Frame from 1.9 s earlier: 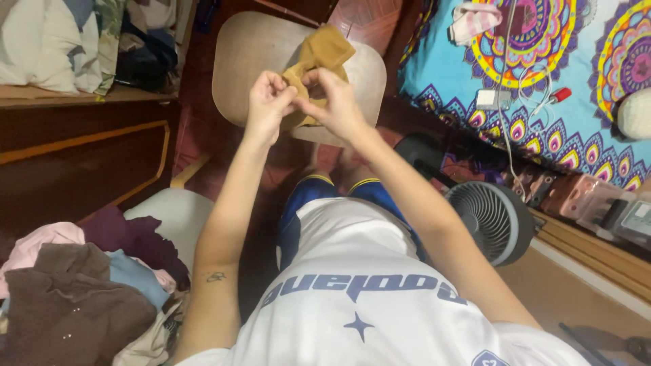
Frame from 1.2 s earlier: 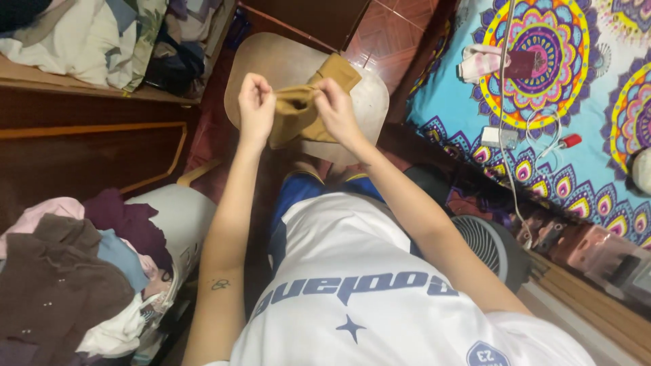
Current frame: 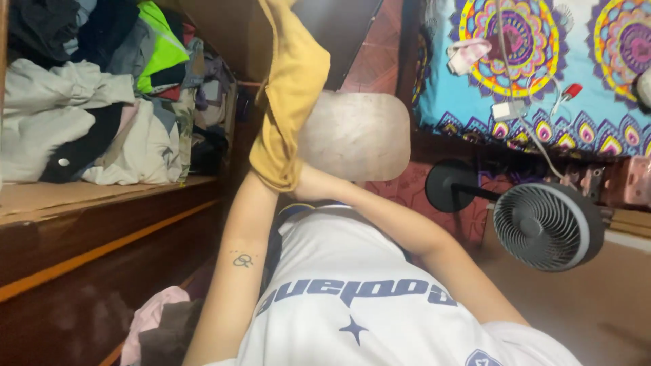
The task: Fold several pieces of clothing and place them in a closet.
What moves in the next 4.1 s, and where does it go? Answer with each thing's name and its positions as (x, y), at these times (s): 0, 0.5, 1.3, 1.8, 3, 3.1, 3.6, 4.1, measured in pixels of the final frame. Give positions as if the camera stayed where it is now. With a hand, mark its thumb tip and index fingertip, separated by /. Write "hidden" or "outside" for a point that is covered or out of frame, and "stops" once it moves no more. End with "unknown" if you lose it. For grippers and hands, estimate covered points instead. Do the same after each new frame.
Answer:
mustard yellow top: (290, 91) (303, 93) (336, 114) (319, 121) (325, 139) (349, 131) (326, 122) (322, 136)
left hand: (252, 161)/(274, 161) (179, 203)/(209, 199) (214, 126)/(247, 120) (281, 102)/(275, 68) (287, 125)/(281, 114) (293, 137)/(279, 128) (281, 138)/(293, 124) (308, 164)/(306, 164)
right hand: (277, 185)/(268, 172) (287, 154)/(285, 130) (327, 138)/(318, 115) (357, 133)/(341, 116) (359, 137)/(339, 127) (368, 123)/(338, 115) (379, 90)/(367, 93) (342, 118)/(335, 117)

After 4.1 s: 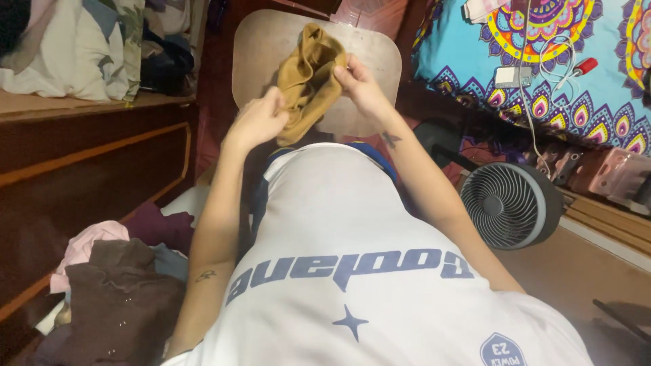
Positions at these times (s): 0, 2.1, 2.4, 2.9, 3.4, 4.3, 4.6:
mustard yellow top: (309, 83) (346, 34) (370, 88) (378, 70) (365, 84) (354, 114) (351, 103)
left hand: (287, 113)/(285, 112) (318, 109)/(325, 109) (396, 150)/(392, 152) (337, 106)/(322, 105) (302, 104)/(292, 102) (300, 62)/(300, 61) (298, 71)/(297, 71)

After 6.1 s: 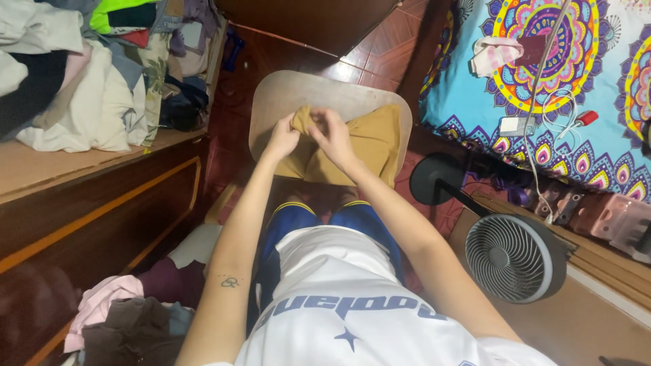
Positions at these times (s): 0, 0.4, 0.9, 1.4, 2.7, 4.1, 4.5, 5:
mustard yellow top: (341, 150) (333, 150) (332, 151) (330, 149) (323, 159) (326, 138) (312, 147) (317, 111)
left hand: (297, 130)/(307, 113) (298, 124)/(301, 116) (305, 116)/(297, 108) (298, 118)/(302, 116) (295, 110)/(296, 110) (275, 129)/(270, 128) (255, 138)/(259, 128) (243, 85)/(248, 73)
right hand: (310, 127)/(315, 114) (325, 107)/(328, 106) (317, 108)/(317, 109) (314, 118)/(316, 105) (332, 112)/(332, 114) (386, 142)/(389, 135) (379, 152)/(374, 152) (428, 121)/(420, 117)

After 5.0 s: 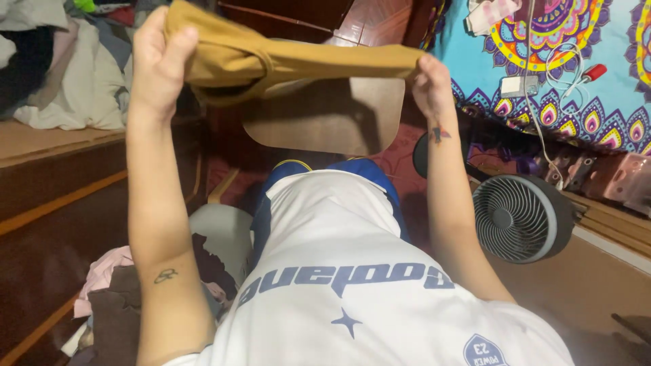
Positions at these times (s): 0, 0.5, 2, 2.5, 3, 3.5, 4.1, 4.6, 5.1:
mustard yellow top: (290, 61) (320, 0) (329, 101) (335, 110) (329, 102) (335, 99) (332, 105) (325, 104) (323, 103)
right hand: (421, 60)/(412, 58) (464, 4)/outside (395, 139)/(406, 130) (317, 113)/(319, 91) (314, 134)/(309, 131) (309, 131)/(317, 135) (376, 143)/(377, 130) (383, 132)/(386, 125) (377, 140)/(388, 131)

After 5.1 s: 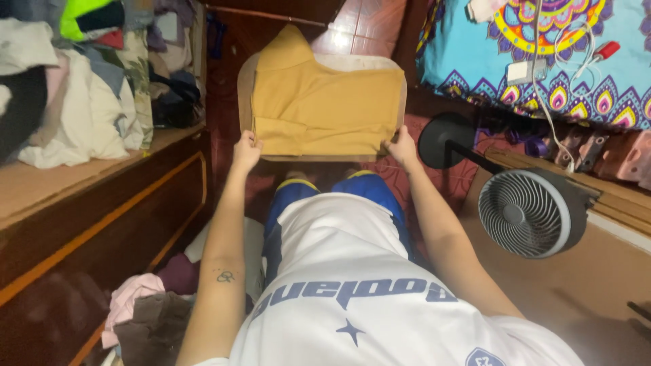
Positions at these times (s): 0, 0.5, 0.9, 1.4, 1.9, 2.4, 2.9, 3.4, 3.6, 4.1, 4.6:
mustard yellow top: (323, 107) (319, 93) (319, 84) (313, 86) (306, 93) (321, 93) (320, 90) (308, 82) (308, 83) (303, 77) (286, 68)
left hand: (262, 140)/(254, 137) (261, 87)/(245, 76) (266, 53)/(257, 46) (250, 74)/(246, 71) (254, 79)/(252, 77) (276, 82)/(269, 74) (271, 84)/(263, 72) (300, 100)/(292, 73) (299, 101)/(292, 73) (299, 99)/(292, 72) (262, 65)/(265, 63)
right hand: (381, 141)/(393, 131) (384, 86)/(392, 71) (376, 67)/(378, 46) (381, 87)/(383, 74) (363, 89)/(362, 76) (298, 76)/(301, 58) (317, 87)/(318, 70) (371, 78)/(387, 87) (365, 79)/(380, 86) (352, 76)/(356, 68) (264, 85)/(265, 68)

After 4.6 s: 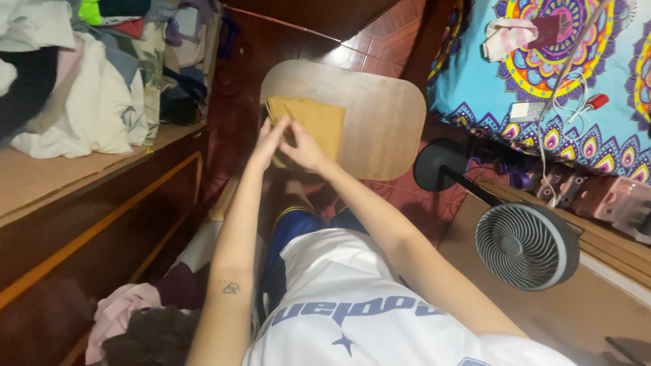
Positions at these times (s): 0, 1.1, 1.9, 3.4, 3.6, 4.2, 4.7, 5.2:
mustard yellow top: (309, 130) (216, 119) outside outside hidden hidden hidden hidden
brown buttoned garment: (151, 338) (151, 338) (151, 338) (151, 338) (151, 338) (151, 338) outside outside
light blue garment: hidden hidden hidden hidden hidden (104, 221) (104, 221) (105, 237)
left hand: (282, 118)/(284, 115) (177, 108)/(209, 89) outside (134, 72)/(89, 21) (217, 110)/(198, 78) (45, 279)/outside (30, 337)/outside outside
right hand: (283, 142)/(286, 124) (233, 190)/(209, 162) outside (125, 72)/(84, 21) (233, 118)/(218, 84) (96, 237)/(62, 226) (72, 268)/(53, 262) (63, 288)/(65, 286)

